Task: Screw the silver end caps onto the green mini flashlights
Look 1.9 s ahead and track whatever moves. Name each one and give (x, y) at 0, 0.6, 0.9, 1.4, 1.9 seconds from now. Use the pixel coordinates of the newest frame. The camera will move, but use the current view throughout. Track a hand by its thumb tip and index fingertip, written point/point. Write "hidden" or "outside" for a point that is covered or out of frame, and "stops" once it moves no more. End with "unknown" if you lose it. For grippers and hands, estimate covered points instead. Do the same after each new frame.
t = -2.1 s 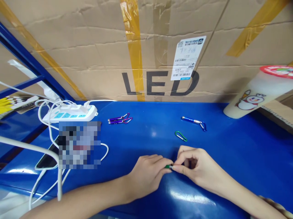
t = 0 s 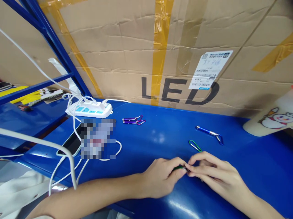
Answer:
green mini flashlight: (180, 167) (183, 167) (186, 170) (191, 172) (179, 162)
silver end cap: (186, 168) (194, 168) (195, 172) (192, 167) (188, 162)
left hand: (183, 170)/(187, 172) (188, 169)/(187, 176) (186, 171)/(190, 175) (188, 171)/(199, 164) (182, 160)/(188, 167)
right hand: (195, 170)/(187, 171) (201, 169)/(192, 163) (199, 172)/(196, 174) (190, 170)/(193, 174) (196, 163)/(192, 162)

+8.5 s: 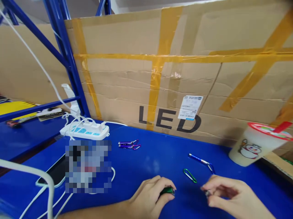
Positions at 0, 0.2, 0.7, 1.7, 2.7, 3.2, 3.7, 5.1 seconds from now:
green mini flashlight: (168, 190) (166, 193) (163, 190) (174, 209) (168, 196) (170, 206) (173, 213) (174, 202)
silver end cap: (207, 193) (186, 192) (176, 189) (180, 212) (175, 198) (177, 208) (177, 214) (179, 202)
left hand: (169, 194)/(175, 191) (169, 197)/(173, 194) (167, 195)/(173, 192) (173, 210)/(177, 212) (170, 198)/(177, 201) (171, 207)/(176, 212) (171, 210)/(174, 218) (169, 202)/(185, 199)
right hand: (197, 204)/(196, 195) (180, 202)/(181, 190) (176, 187)/(176, 191) (177, 216)/(181, 212) (176, 204)/(177, 197) (181, 205)/(179, 209) (173, 214)/(177, 215) (179, 202)/(179, 210)

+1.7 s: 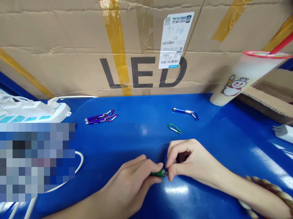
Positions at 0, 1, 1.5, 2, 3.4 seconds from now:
green mini flashlight: (157, 173) (150, 161) (153, 171) (157, 177) (157, 166)
silver end cap: (165, 173) (159, 160) (161, 171) (163, 175) (163, 164)
left hand: (157, 175)/(162, 175) (153, 162)/(161, 163) (155, 171)/(161, 174) (154, 175)/(158, 183) (152, 166)/(170, 160)
right hand: (162, 179)/(167, 172) (160, 167)/(160, 158) (166, 167)/(164, 172) (158, 177)/(162, 175) (163, 166)/(164, 171)

